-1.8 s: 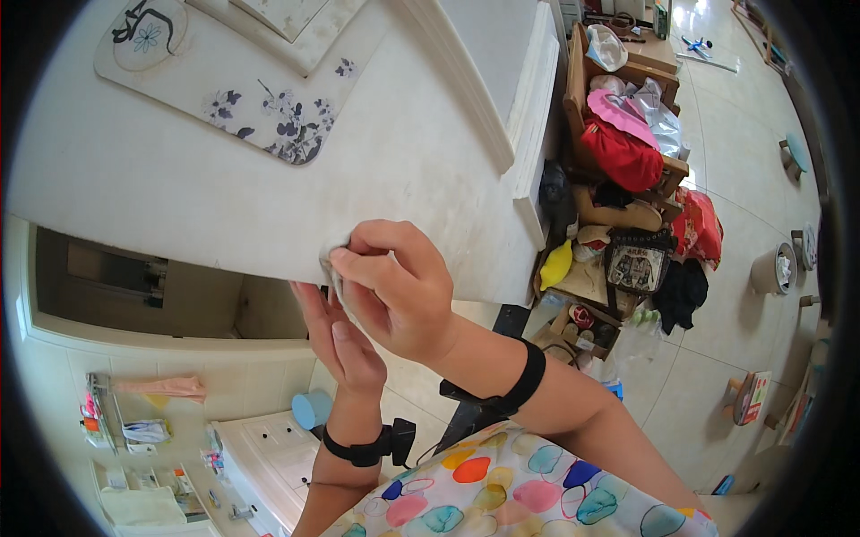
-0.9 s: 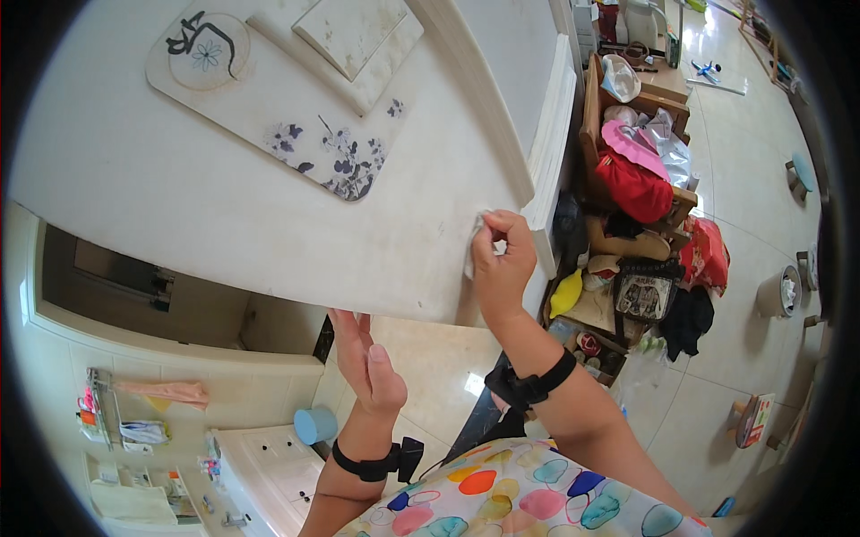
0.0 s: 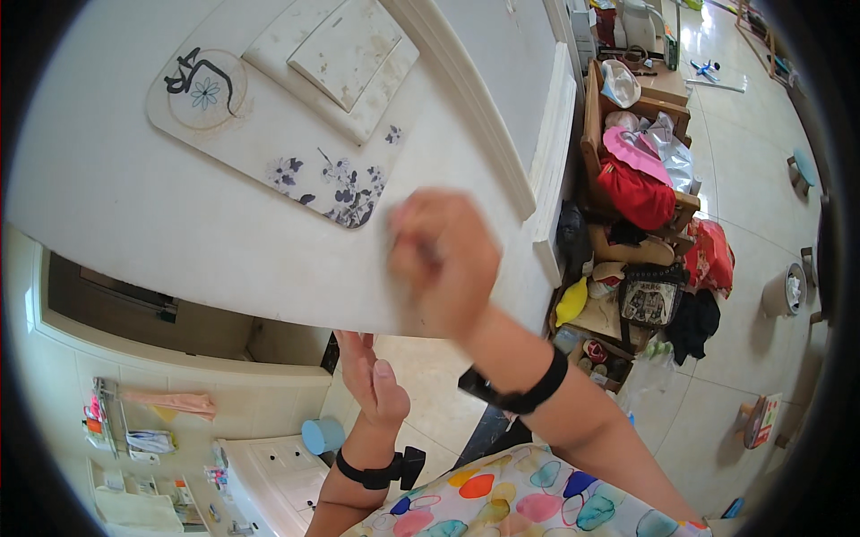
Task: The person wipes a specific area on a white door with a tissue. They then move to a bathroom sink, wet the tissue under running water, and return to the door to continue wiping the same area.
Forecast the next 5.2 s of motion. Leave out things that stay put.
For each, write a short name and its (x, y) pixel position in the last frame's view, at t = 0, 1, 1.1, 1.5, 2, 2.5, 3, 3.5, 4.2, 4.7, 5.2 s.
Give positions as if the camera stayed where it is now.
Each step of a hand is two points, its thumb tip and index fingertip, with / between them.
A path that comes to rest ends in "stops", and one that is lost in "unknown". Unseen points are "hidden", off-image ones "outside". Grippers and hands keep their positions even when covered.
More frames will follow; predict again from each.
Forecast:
crumpled white tissue: (396, 228) (424, 288) (442, 299) (480, 367) (485, 330) (528, 293) (523, 159) (442, 95) (377, 126) (386, 153) (361, 131)
left hand: (381, 362)/(334, 304) (381, 349)/(349, 300) (376, 356)/(352, 308) (453, 368)/(444, 329) (472, 338)/(465, 333) (507, 328)/(517, 315) (431, 284)/(398, 220) (306, 175)/(318, 102) (324, 186)/(336, 134) (306, 203)/(335, 132) (291, 234)/(326, 147)
right hand: (415, 214)/(413, 208) (427, 273)/(424, 260) (444, 283)/(439, 269) (482, 333)/(467, 322) (524, 326)/(524, 301) (536, 284)/(536, 255) (496, 163)/(507, 144) (419, 95)/(430, 81) (391, 134)/(380, 119) (378, 160)/(367, 150) (380, 140)/(371, 127)

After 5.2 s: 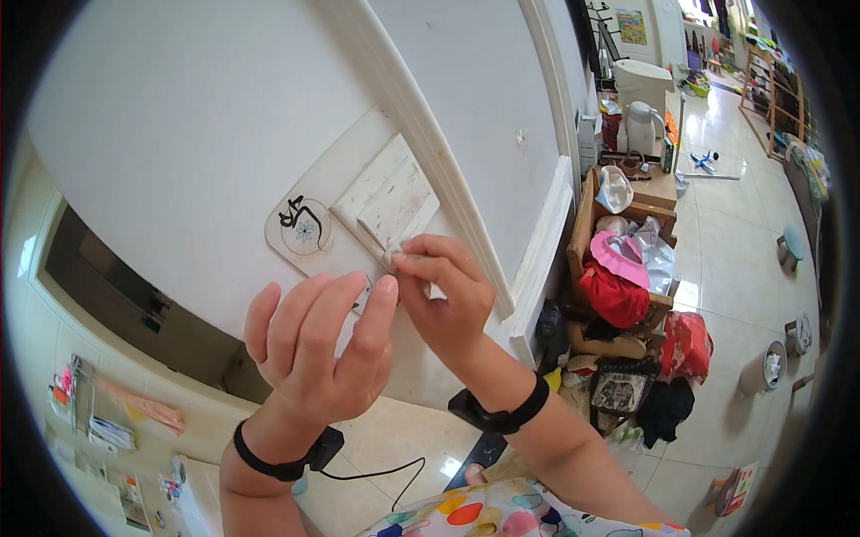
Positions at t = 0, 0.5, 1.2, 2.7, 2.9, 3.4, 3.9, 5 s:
crumpled white tissue: (394, 256) (391, 260) (433, 232) (405, 231) (408, 224) (391, 250) (386, 254) (419, 230)
right hand: (405, 263)/(402, 258) (405, 265)/(402, 258) (424, 234)/(427, 221) (418, 234)/(416, 221) (414, 234)/(413, 220) (402, 261)/(401, 249) (399, 266)/(396, 256) (413, 226)/(413, 213)

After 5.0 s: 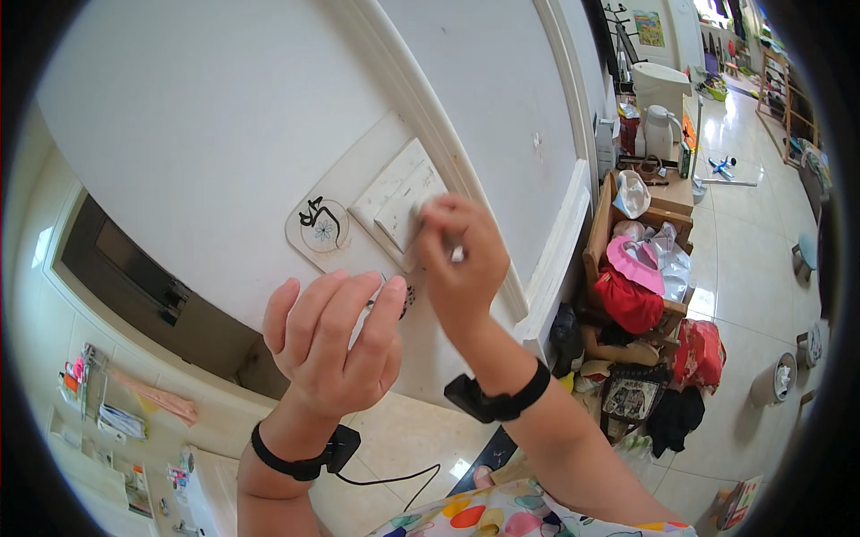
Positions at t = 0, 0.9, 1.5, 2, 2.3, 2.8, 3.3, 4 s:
crumpled white tissue: (435, 231) (415, 238) (445, 217) (447, 217) (441, 241) (450, 200) (445, 227) (448, 215)
left hand: (357, 323)/(389, 288) (363, 319)/(392, 283) (357, 324)/(388, 290) (366, 329)/(393, 312) stops
right hand: (430, 227)/(430, 215) (424, 248)/(422, 241) (438, 224)/(440, 211) (435, 227)/(440, 214) (433, 235)/(434, 226) (442, 208)/(442, 198) (430, 220)/(433, 208) (435, 217)/(440, 201)

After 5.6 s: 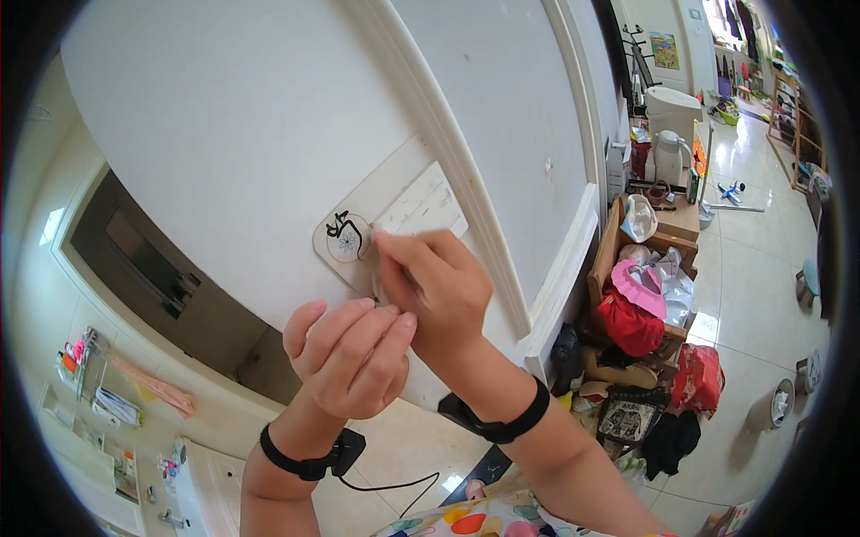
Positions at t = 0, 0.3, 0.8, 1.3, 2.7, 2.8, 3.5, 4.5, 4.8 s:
crumpled white tissue: (376, 250) (409, 277) (472, 239) (421, 211) (419, 194) (414, 197) (402, 225) (439, 184) (434, 195)
left hand: (381, 334)/(404, 321) (383, 336)/(406, 324) (377, 339)/(405, 326) (376, 340)/(406, 325) (407, 298)/(423, 264) stops
right hand: (394, 267)/(392, 248) (415, 290)/(413, 272) (469, 243)/(458, 228) (436, 230)/(422, 217) (449, 199)/(429, 194) (447, 202)/(426, 197) (436, 235)/(418, 229) (462, 199)/(441, 190) (435, 230)/(418, 225)

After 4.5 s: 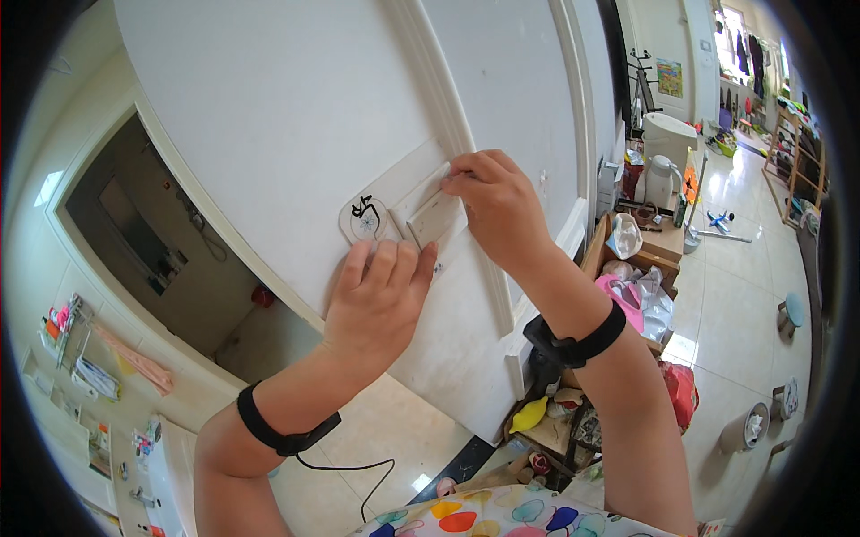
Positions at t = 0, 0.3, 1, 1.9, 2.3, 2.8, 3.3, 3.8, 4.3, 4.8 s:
crumpled white tissue: (447, 181) (443, 190) (430, 215) hidden hidden (420, 215) (442, 184) hidden hidden hidden
right hand: (467, 196)/(449, 187) (441, 221)/(426, 215) (440, 210)/(433, 202) (448, 204)/(435, 206) (449, 199)/(431, 200) (427, 215)/(417, 205) (461, 195)/(443, 186) (430, 222)/(400, 209) (415, 232)/(396, 215) (436, 214)/(408, 198)

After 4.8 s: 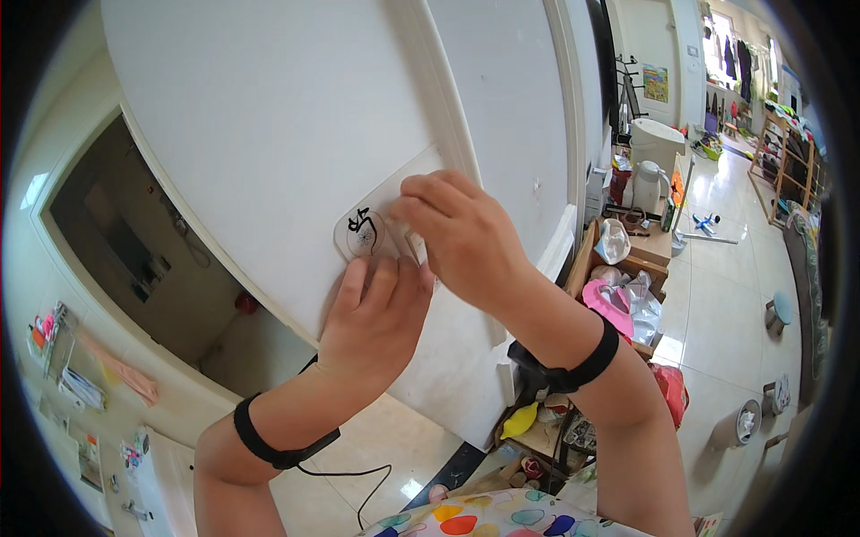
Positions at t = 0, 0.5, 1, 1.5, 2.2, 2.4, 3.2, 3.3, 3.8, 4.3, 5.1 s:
crumpled white tissue: hidden hidden hidden hidden (489, 165) (505, 174) (452, 163) (458, 170) (484, 201) (505, 228) (470, 220)
right hand: (435, 225)/(407, 208) (426, 216)/(415, 204) (458, 186)/(442, 171) (457, 188)/(443, 171) (491, 170)/(481, 157) (500, 171)/(500, 161) (468, 176)/(455, 165) (459, 186)/(450, 177) (469, 171)/(465, 164) (511, 217)/(514, 203) (463, 221)/(469, 205)

